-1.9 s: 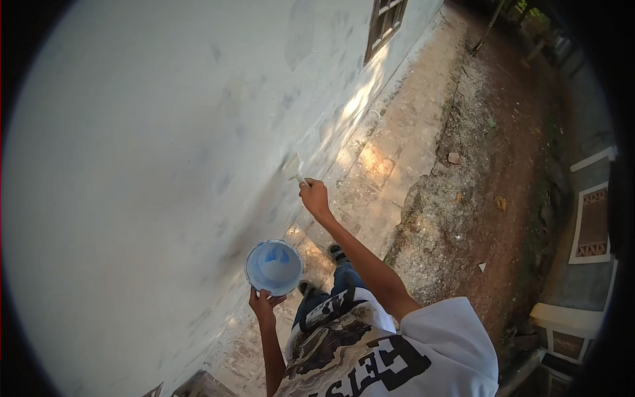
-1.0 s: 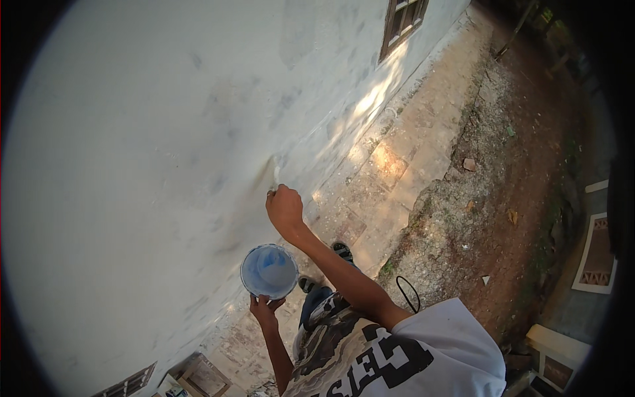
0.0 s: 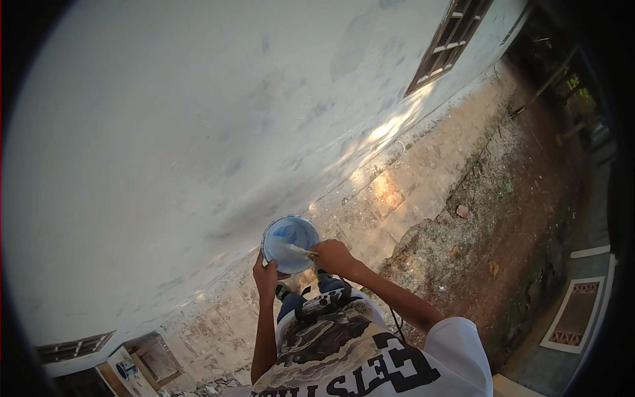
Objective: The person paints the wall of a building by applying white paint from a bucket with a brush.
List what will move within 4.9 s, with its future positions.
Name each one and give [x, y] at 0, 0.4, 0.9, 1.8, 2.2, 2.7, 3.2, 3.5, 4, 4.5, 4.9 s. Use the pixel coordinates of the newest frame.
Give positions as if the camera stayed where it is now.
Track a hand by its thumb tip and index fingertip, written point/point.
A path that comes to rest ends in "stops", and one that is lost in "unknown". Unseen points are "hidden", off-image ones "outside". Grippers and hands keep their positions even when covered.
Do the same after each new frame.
small blue paint bucket: [290, 244] [300, 241] [304, 228] [308, 243] [319, 222] [340, 189] [334, 181] [330, 183] [329, 182] [330, 188] [312, 197]
wide white paintbrush: [299, 250] [305, 236] [304, 237] [303, 247] [317, 220] [354, 179] [347, 173] [342, 172] [345, 172] [335, 183] [314, 199]
left hand: [274, 264]/[264, 247] [284, 258]/[275, 243] [285, 245]/[279, 231] [288, 259]/[282, 240] [301, 239]/[298, 225] [329, 207]/[324, 201] [327, 201]/[321, 194] [324, 204]/[317, 197] [322, 204]/[314, 199] [321, 210]/[304, 198] [304, 222]/[285, 210]
right hand: [310, 255]/[310, 253] [308, 247]/[312, 246] [316, 246]/[316, 245] [307, 254]/[309, 252] [332, 227]/[331, 227] [374, 190]/[368, 191] [370, 180]/[363, 182] [367, 179]/[360, 182] [368, 179]/[363, 181] [348, 194]/[346, 184] [329, 212]/[322, 199]

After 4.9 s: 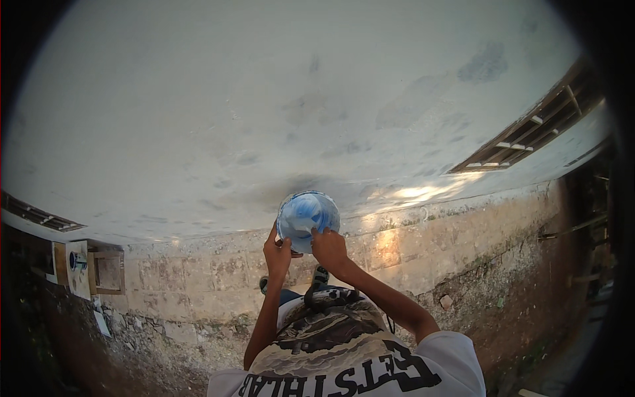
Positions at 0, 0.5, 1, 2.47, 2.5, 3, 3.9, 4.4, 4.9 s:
small blue paint bucket: [308, 221] [278, 228] [224, 242] [182, 256] [182, 256] [173, 243] [138, 242] [134, 246] [131, 249]
wide white paintbrush: [310, 224] [276, 225] [224, 235] [191, 256] [189, 256] [168, 240] [117, 229] [127, 245] [134, 253]
left hand: [288, 239]/[278, 220] [262, 251]/[250, 233] [215, 266]/[200, 250] [180, 277]/[167, 262] [180, 276]/[168, 262] [168, 265]/[163, 255] [129, 259]/[133, 249] [126, 262]/[128, 251] [123, 265]/[126, 255]
right hand: [316, 242]/[316, 228] [276, 240]/[278, 229] [230, 243]/[230, 230] [187, 253]/[199, 256] [186, 252]/[197, 257] [179, 240]/[185, 247] [123, 250]/[126, 241] [133, 264]/[137, 264] [141, 272]/[145, 269]

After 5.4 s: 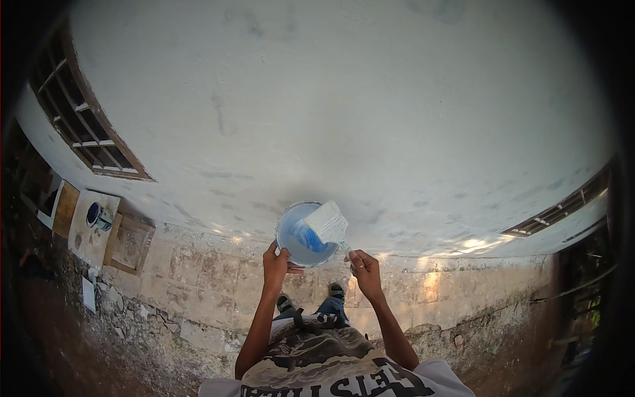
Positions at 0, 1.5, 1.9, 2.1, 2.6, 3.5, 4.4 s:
small blue paint bucket: [309, 233] [303, 233] [302, 231] [303, 227] [301, 223] [292, 237] [298, 240]
wide white paintbrush: [333, 229] [330, 236] [328, 235] [329, 230] [329, 178] [358, 171] [390, 187]
left hand: [287, 251]/[285, 240] [283, 251]/[282, 240] [284, 250]/[283, 238] [286, 246]/[285, 235] [284, 239]/[285, 232] [274, 253]/[274, 246] [279, 255]/[281, 250]
right hand: [352, 253]/[346, 262] [346, 259]/[341, 266] [340, 259]/[347, 257] [343, 253]/[350, 247] [345, 199]/[350, 196] [376, 189]/[380, 194] [405, 206]/[407, 213]

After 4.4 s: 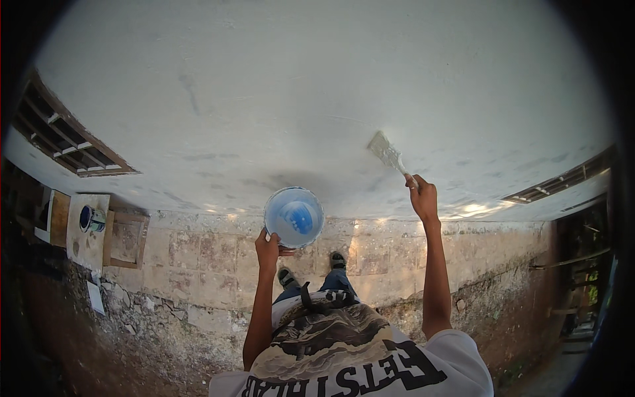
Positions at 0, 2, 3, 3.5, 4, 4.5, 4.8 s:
small blue paint bucket: [294, 217] [307, 220] [311, 222] [297, 224] [296, 222] [298, 219] [301, 219]
wide white paintbrush: [390, 156] [429, 161] [333, 152] [383, 163] [340, 131] [387, 129] [433, 151]
left hand: [275, 235]/[277, 229] [288, 237]/[286, 226] [292, 239]/[288, 227] [279, 242]/[276, 231] [278, 241]/[276, 231] [279, 236]/[279, 228] [282, 235]/[283, 227]
right hand: [407, 176]/[409, 184] [440, 178]/[442, 184] [356, 168]/[363, 170] [396, 182]/[401, 186] [364, 152]/[372, 156] [412, 149]/[417, 155] [450, 170]/[451, 179]

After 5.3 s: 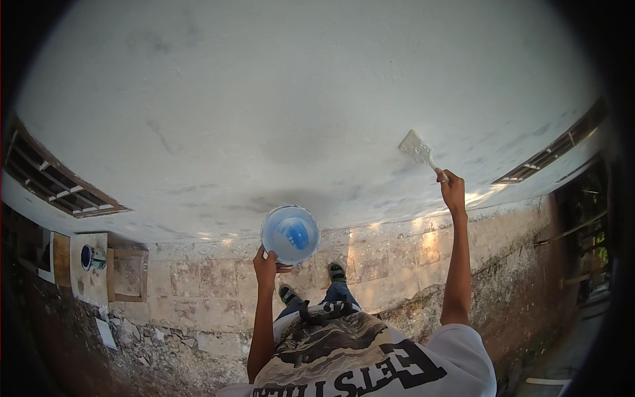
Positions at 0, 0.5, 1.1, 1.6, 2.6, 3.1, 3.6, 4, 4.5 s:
small blue paint bucket: [291, 234] [299, 237] [307, 242] [327, 228] [286, 228] [268, 223] [256, 222] [250, 219] [242, 225]
wide white paintbrush: [421, 153] [315, 248] [301, 239] [320, 238] [302, 222] [284, 219] [253, 179] [257, 150] [254, 154]
left hand: [274, 253]/[270, 242] [278, 252]/[271, 235] [287, 254]/[281, 234] [306, 241]/[299, 224] [268, 246]/[266, 234] [249, 240]/[249, 228] [237, 238]/[238, 226] [231, 236]/[233, 224] [223, 241]/[227, 232]
right hand: [436, 171]/[438, 180] [328, 257]/[334, 249] [300, 255]/[301, 247] [327, 248]/[330, 242] [321, 239]/[322, 235] [299, 237]/[304, 233] [276, 198]/[282, 199] [282, 164]/[291, 165] [279, 167]/[290, 171]

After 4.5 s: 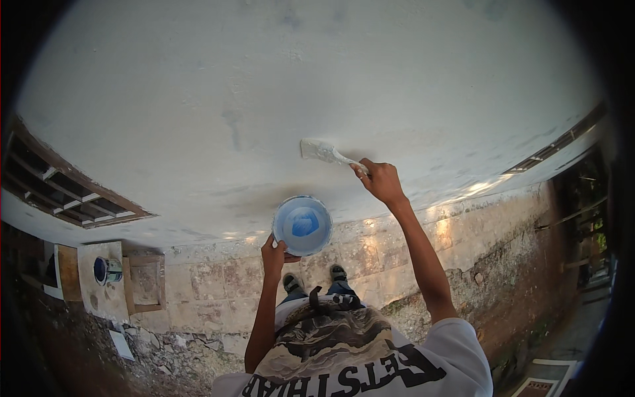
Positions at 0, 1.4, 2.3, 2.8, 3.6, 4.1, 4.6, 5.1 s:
small blue paint bucket: [303, 225] [311, 229] [323, 229] [358, 227] [386, 217] [381, 210] [369, 220] [364, 219]
wide white paintbrush: [326, 153] [384, 136] [378, 212] [360, 220] [387, 214] [408, 191] [412, 116] [413, 122]
left hand: [285, 243]/[284, 233] [290, 246]/[289, 233] [302, 242]/[300, 228] [337, 240]/[331, 220] [369, 232]/[361, 211] [367, 225]/[361, 213] [355, 238]/[347, 224] [351, 238]/[340, 225]
right hand: [357, 168]/[364, 170] [409, 152]/[415, 157] [408, 222]/[409, 227] [362, 229]/[365, 234] [402, 222]/[396, 229] [425, 211]/[424, 217] [439, 134]/[435, 152] [444, 138]/[440, 138]

